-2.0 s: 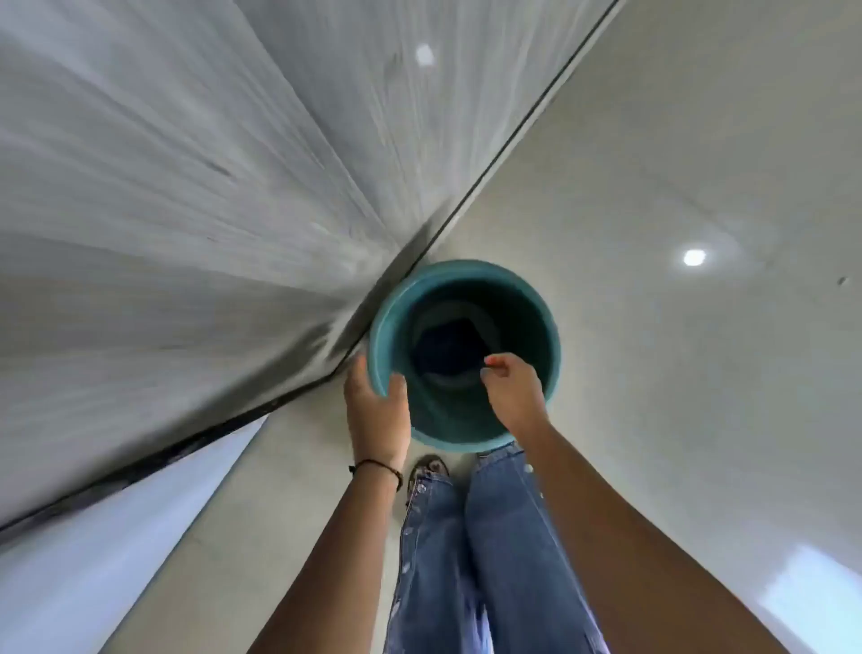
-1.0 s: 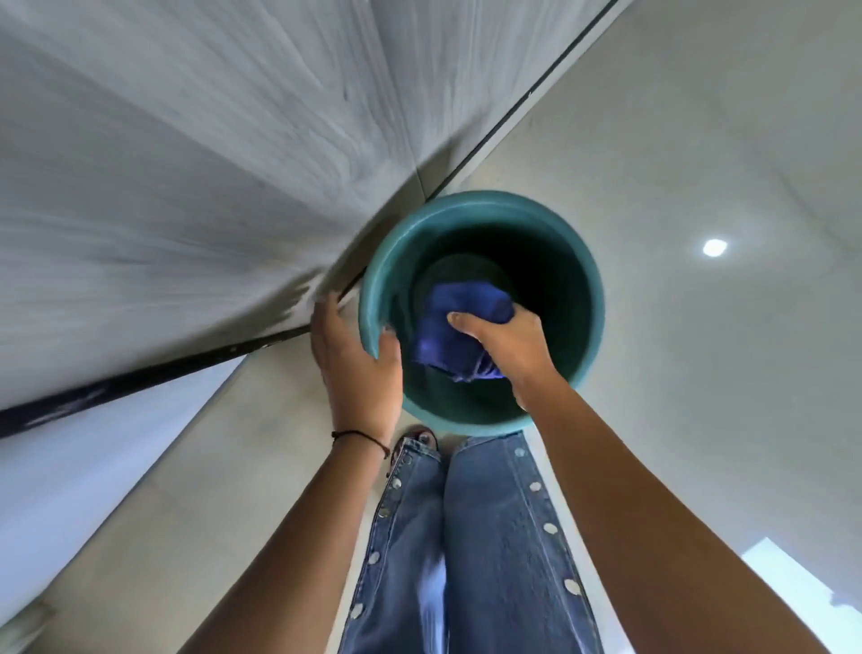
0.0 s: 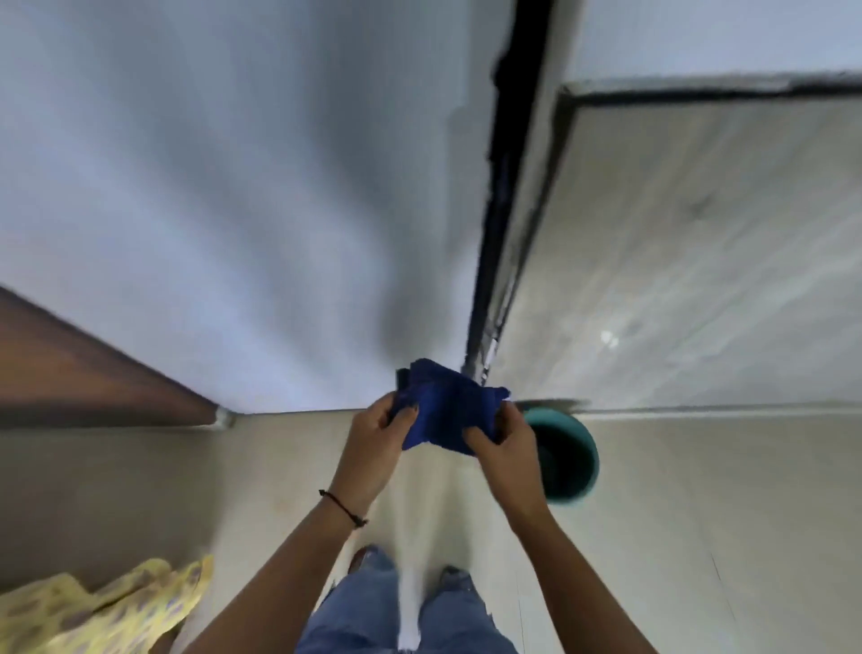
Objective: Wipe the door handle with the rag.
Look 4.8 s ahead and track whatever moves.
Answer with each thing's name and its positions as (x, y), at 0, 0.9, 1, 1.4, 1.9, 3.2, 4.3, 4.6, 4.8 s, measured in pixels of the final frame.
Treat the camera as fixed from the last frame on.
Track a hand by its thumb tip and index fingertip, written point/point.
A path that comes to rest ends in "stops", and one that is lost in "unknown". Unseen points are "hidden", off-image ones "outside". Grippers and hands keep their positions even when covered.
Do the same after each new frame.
dark blue rag: (447, 406) outside outside outside outside outside outside outside outside
left hand: (416, 405)/(426, 412) outside outside outside outside outside outside outside outside
right hand: (468, 437)/(473, 426) outside outside outside outside outside outside outside outside

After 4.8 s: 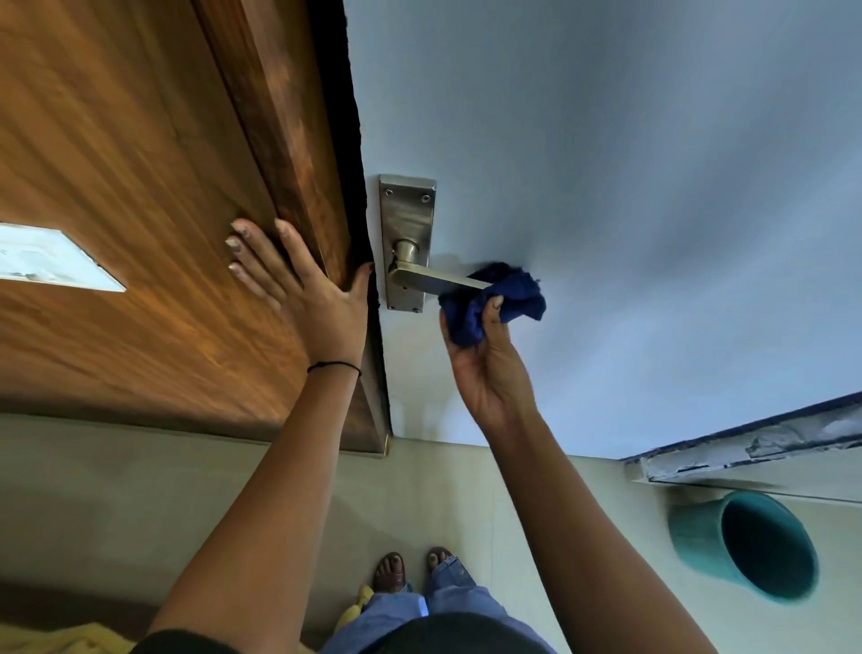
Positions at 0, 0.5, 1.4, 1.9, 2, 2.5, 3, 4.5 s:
dark blue rag: (493, 301) (468, 297) (506, 304) (397, 291) (379, 288) (419, 229) (418, 259) (525, 326)
left hand: (374, 249)/(276, 221) (371, 251)/(272, 224) (369, 255)/(272, 222) (360, 248)/(267, 213) (344, 245)/(259, 222) (361, 258)/(271, 219) (357, 250)/(270, 219) (373, 250)/(269, 221)
right hand: (489, 295)/(475, 276) (465, 290)/(445, 274) (492, 304)/(485, 291) (429, 297)/(397, 261) (411, 290)/(378, 259) (413, 254)/(431, 233) (418, 285)/(438, 246) (518, 322)/(510, 303)

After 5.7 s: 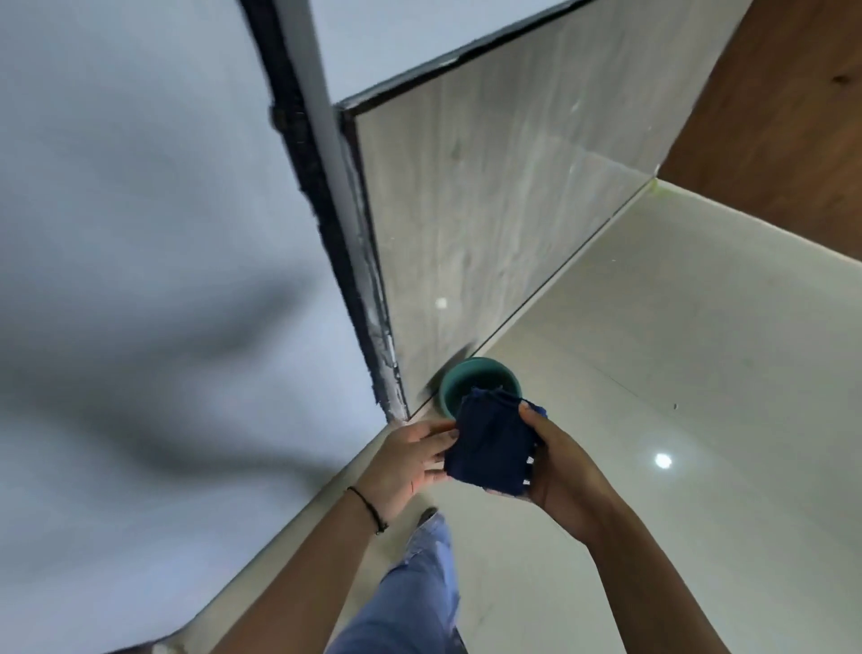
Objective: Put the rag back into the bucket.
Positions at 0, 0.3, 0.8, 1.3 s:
dark blue rag: (493, 441) (536, 380) (495, 392) (471, 407)
left hand: (456, 437)/(463, 429) (514, 376)/(513, 375) (484, 391)/(487, 386) (467, 412)/(470, 412)
right hand: (517, 411)/(500, 411) (557, 360)/(548, 364) (502, 389)/(498, 390) (476, 412)/(475, 417)

